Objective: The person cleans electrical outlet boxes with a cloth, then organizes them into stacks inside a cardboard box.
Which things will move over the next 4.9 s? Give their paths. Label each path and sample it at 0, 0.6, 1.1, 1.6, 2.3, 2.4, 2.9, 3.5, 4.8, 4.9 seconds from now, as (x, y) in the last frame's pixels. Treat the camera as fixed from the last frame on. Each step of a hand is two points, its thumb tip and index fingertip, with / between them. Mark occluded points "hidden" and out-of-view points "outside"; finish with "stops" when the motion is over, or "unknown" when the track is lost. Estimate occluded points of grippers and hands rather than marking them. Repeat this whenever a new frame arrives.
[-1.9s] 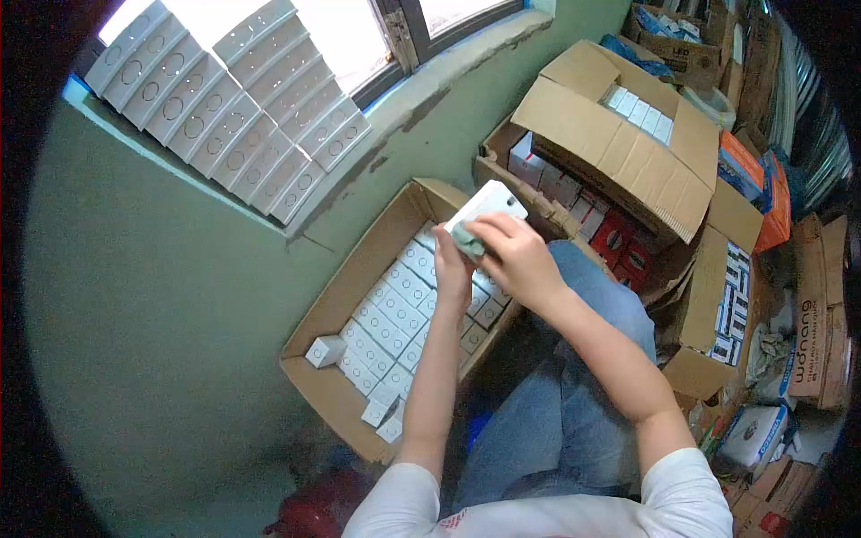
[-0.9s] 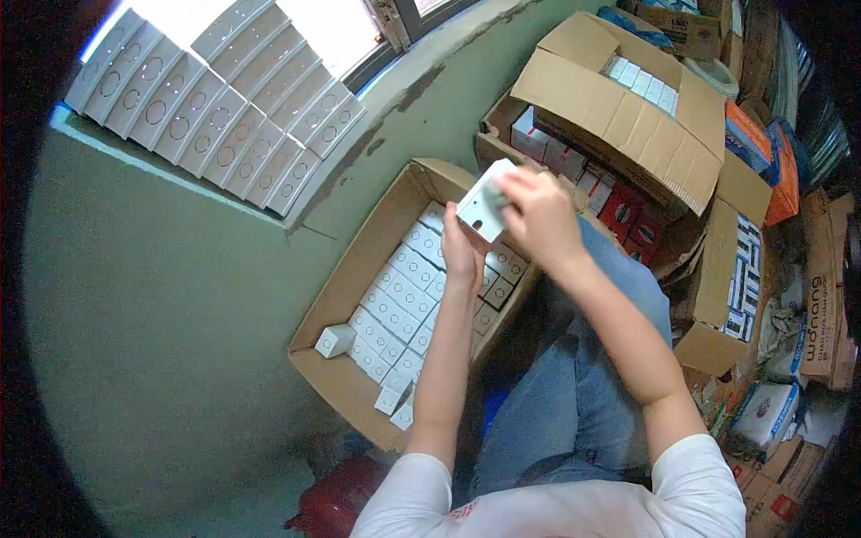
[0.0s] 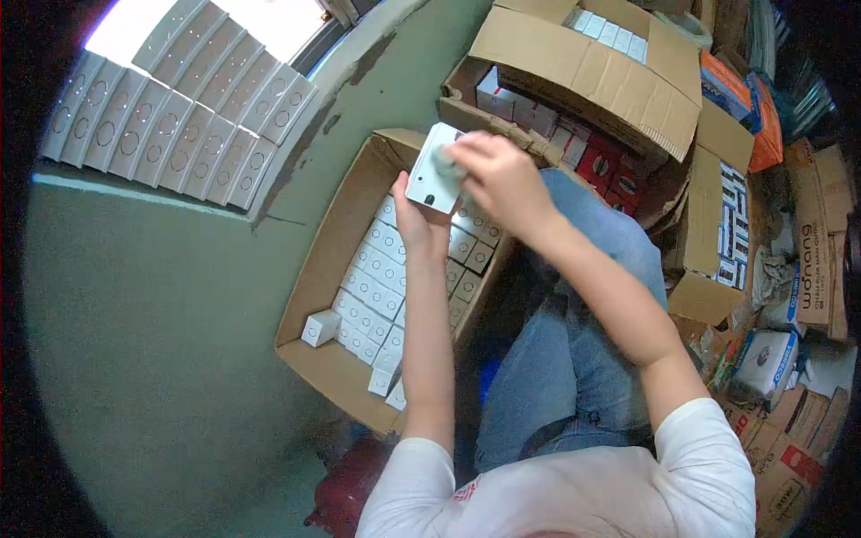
white electrical outlet box: (440, 168) (446, 158) (442, 171) (448, 170) (457, 162) (456, 159) (418, 159) (429, 205) (437, 198) (438, 192)
green-gray cleaning cloth: (447, 159) (453, 175) (472, 140) (464, 152) (427, 205) (430, 192) (446, 183) (430, 205) (459, 172) (471, 170)
left hand: (401, 173)/(430, 157) (407, 170)/(434, 152) (395, 172)/(428, 159) (406, 171)/(436, 162) (407, 172)/(440, 163) (405, 172)/(435, 163) (419, 187)/(414, 154) (391, 183)/(424, 195) (375, 181)/(415, 201) (377, 178)/(421, 192)
right hand: (467, 178)/(448, 151) (474, 186)/(458, 167) (489, 157)/(477, 127) (479, 166)/(466, 136) (453, 215)/(433, 191) (455, 206)/(436, 183) (464, 194)/(448, 169) (451, 212)/(436, 188) (463, 179)/(462, 164) (468, 175)/(472, 161)

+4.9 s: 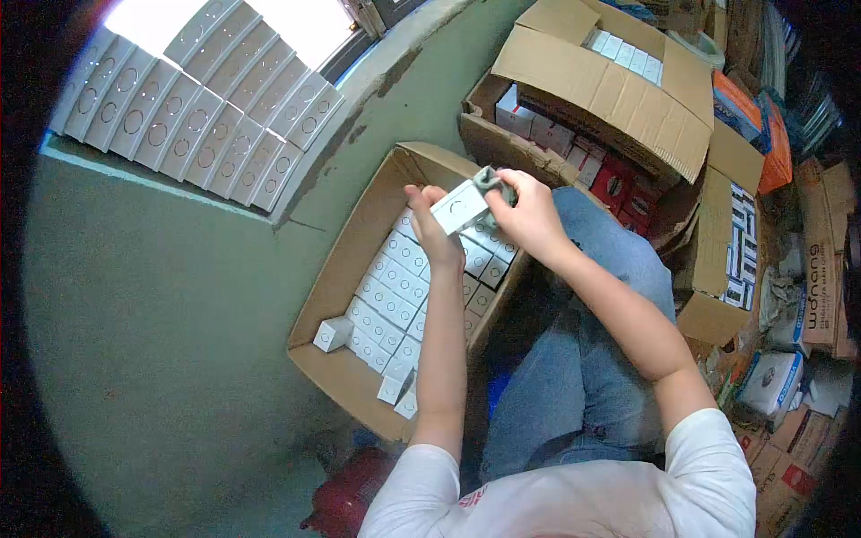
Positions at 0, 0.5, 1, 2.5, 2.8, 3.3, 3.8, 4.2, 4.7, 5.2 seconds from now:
white electrical outlet box: (460, 207) (477, 178) (458, 192) (458, 197) (480, 189) (491, 187) (461, 225) (458, 201) (452, 204) (455, 211)
green-gray cleaning cloth: (492, 187) (462, 188) (431, 230) (469, 187) (511, 163) (521, 153) (446, 217) (455, 195) (438, 219) (464, 177)
left hand: (402, 190)/(443, 206) (444, 190)/(467, 184) (395, 200)/(437, 208) (403, 195)/(425, 228) (444, 183)/(461, 200) (464, 188)/(474, 167) (443, 212)/(452, 204) (420, 183)/(444, 194) (408, 190)/(440, 211) (416, 188)/(435, 214)
right hand: (489, 191)/(493, 179) (482, 195)/(470, 172) (459, 243)/(443, 226) (481, 201)/(476, 175) (503, 158)/(509, 141) (518, 149)/(516, 144) (456, 229)/(444, 203) (467, 210)/(458, 186) (453, 233)/(441, 211) (477, 192)/(465, 169)

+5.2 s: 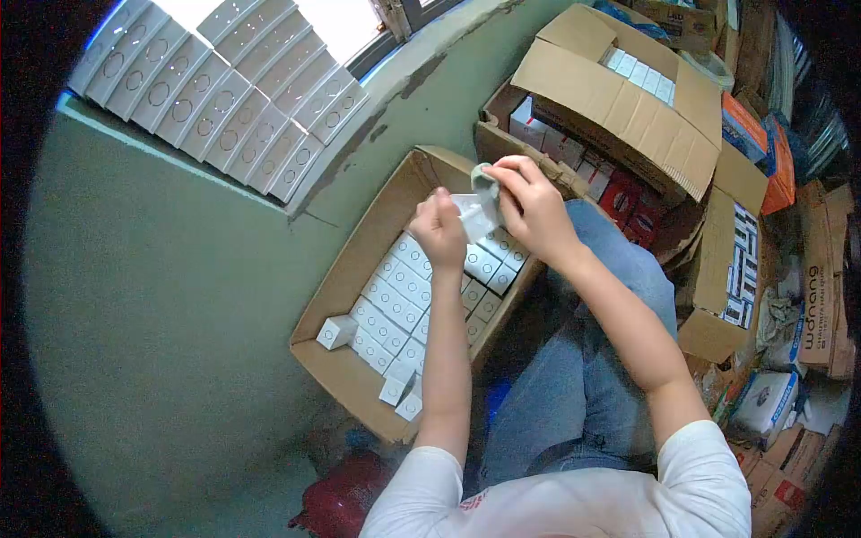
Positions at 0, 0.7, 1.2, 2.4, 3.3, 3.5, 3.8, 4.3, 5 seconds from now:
white electrical outlet box: (474, 215) (459, 193) (469, 196) (478, 198) (502, 205) (481, 199) stops
green-gray cleaning cloth: (486, 182) (480, 222) (487, 210) (494, 228) (527, 184) (502, 202) (502, 223) (507, 208) (487, 207)
left hand: (438, 189)/(453, 216) (416, 188)/(444, 168) (435, 188)/(462, 172) (438, 190)/(468, 177) (471, 187)/(493, 178) (449, 184)/(476, 174) (449, 187)/(475, 176) (453, 185)/(481, 174) (444, 189)/(475, 177)
right hand: (498, 197)/(488, 175) (491, 234)/(475, 221) (485, 226)/(485, 193) (499, 238)/(489, 220) (524, 184)/(533, 170) (502, 204)/(509, 189) (506, 221)/(509, 206) (500, 210)/(511, 186) (491, 217)/(485, 201)

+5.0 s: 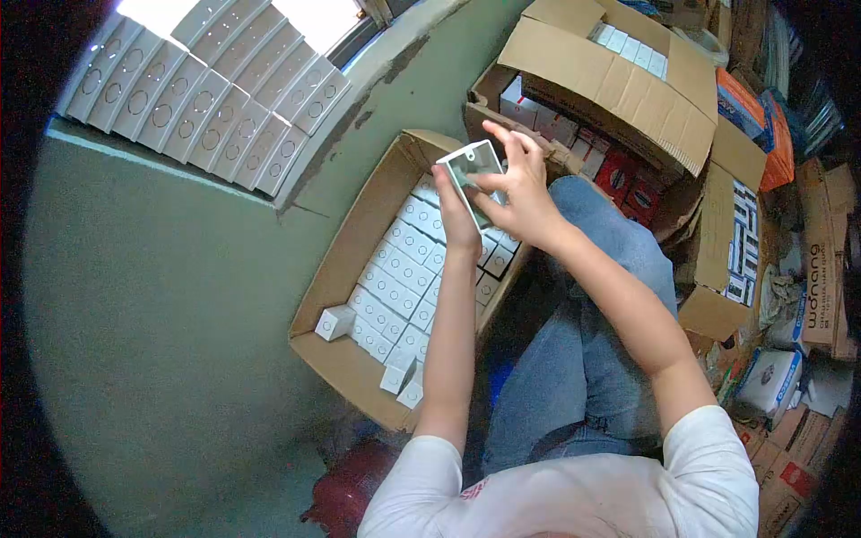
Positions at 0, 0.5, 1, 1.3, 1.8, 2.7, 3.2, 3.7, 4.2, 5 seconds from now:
white electrical outlet box: (474, 182) (478, 181) (466, 178) (464, 176) (425, 130) hidden hidden hidden hidden hidden
green-gray cleaning cloth: (476, 187) (496, 158) (481, 193) (481, 183) (480, 115) (484, 136) (497, 137) (476, 183) (459, 169) (505, 118)
white electrical outlet box: (335, 321) (335, 321) (335, 321) (335, 321) (335, 321) (335, 321) (335, 321) (336, 318) (362, 287) (454, 151)
left hand: (431, 171)/(463, 158) (440, 168)/(466, 153) (423, 168)/(455, 152) (423, 158)/(450, 144) (459, 147)/(413, 109) unknown
right hand: (480, 197)/(473, 181) (497, 181)/(492, 167) (480, 207)/(479, 198) (489, 161)/(464, 171) (487, 113)/(456, 111) (474, 139)/(473, 145) (486, 133)/(482, 139) (459, 166)/(483, 133) (463, 176)/(457, 153) (492, 119)/(489, 110)

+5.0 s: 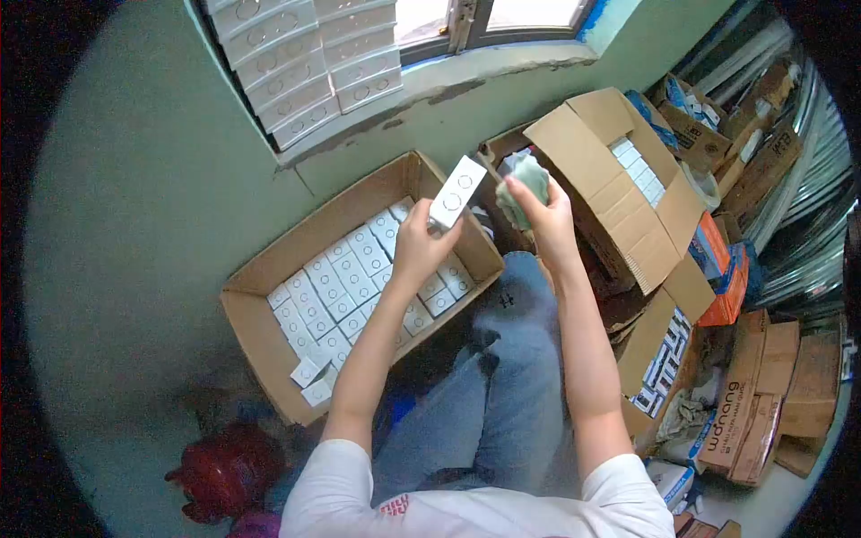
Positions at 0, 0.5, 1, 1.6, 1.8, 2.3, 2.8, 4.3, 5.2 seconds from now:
green-gray cleaning cloth: (522, 188) (461, 179) (429, 216) (476, 175) (466, 199) (472, 181) (488, 185) (425, 228) (436, 215)
white electrical outlet box: (456, 192) (451, 203) (443, 189) (454, 204) (456, 204) (456, 209) (464, 217) (441, 196) (439, 194)
left hand: (458, 221)/(441, 207) (451, 234)/(433, 198) (442, 234)/(422, 196) (448, 236)/(438, 201) (452, 237)/(441, 202) (459, 233)/(445, 211) (463, 245)/(448, 215) (450, 231)/(433, 208) (446, 232)/(427, 209)
right hand: (513, 185)/(511, 175) (474, 207)/(472, 189) (450, 237)/(443, 229) (484, 198)/(481, 180) (472, 221)/(469, 207) (479, 201)/(479, 188) (497, 207)/(491, 189) (447, 256)/(442, 242) (453, 247)/(447, 226)

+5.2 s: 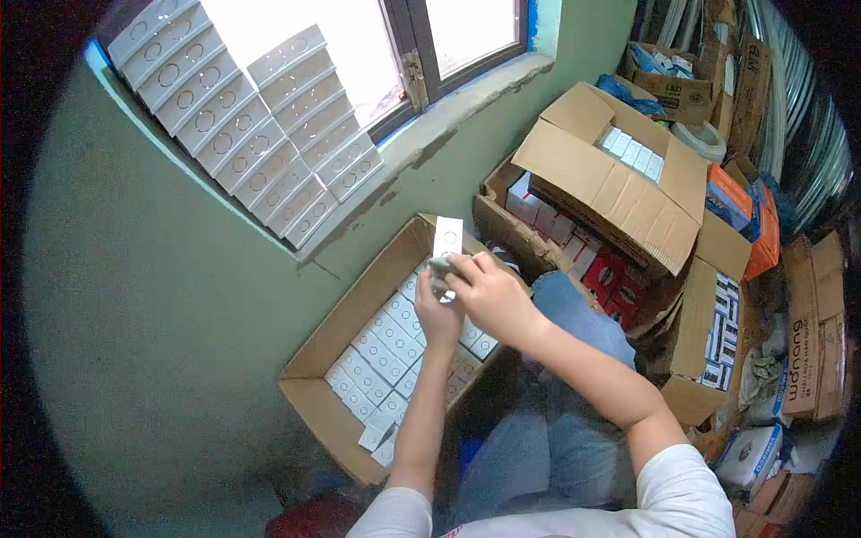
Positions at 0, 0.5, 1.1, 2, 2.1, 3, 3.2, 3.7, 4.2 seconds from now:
green-gray cleaning cloth: (443, 272) (494, 215) (468, 248) (467, 245) (464, 253) (470, 251) (463, 254) (458, 253) (487, 237)
white electrical outlet box: (447, 249) (468, 256) (472, 278) (469, 276) (466, 271) (467, 274) (452, 268) (449, 267) (465, 265)
left hand: (461, 282)/(438, 266) (481, 283)/(459, 272) (477, 291)/(469, 262) (475, 287)/(477, 275) (472, 283)/(473, 273) (470, 281)/(472, 280) (455, 275)/(459, 274) (451, 275)/(454, 271) (486, 291)/(477, 271)
right hand: (466, 295)/(455, 278) (476, 241)/(497, 220) (475, 268)/(471, 247) (471, 255)/(467, 244) (470, 265)/(467, 255) (476, 262)/(472, 259) (468, 269)/(464, 260) (463, 274)/(458, 257) (473, 267)/(483, 228)

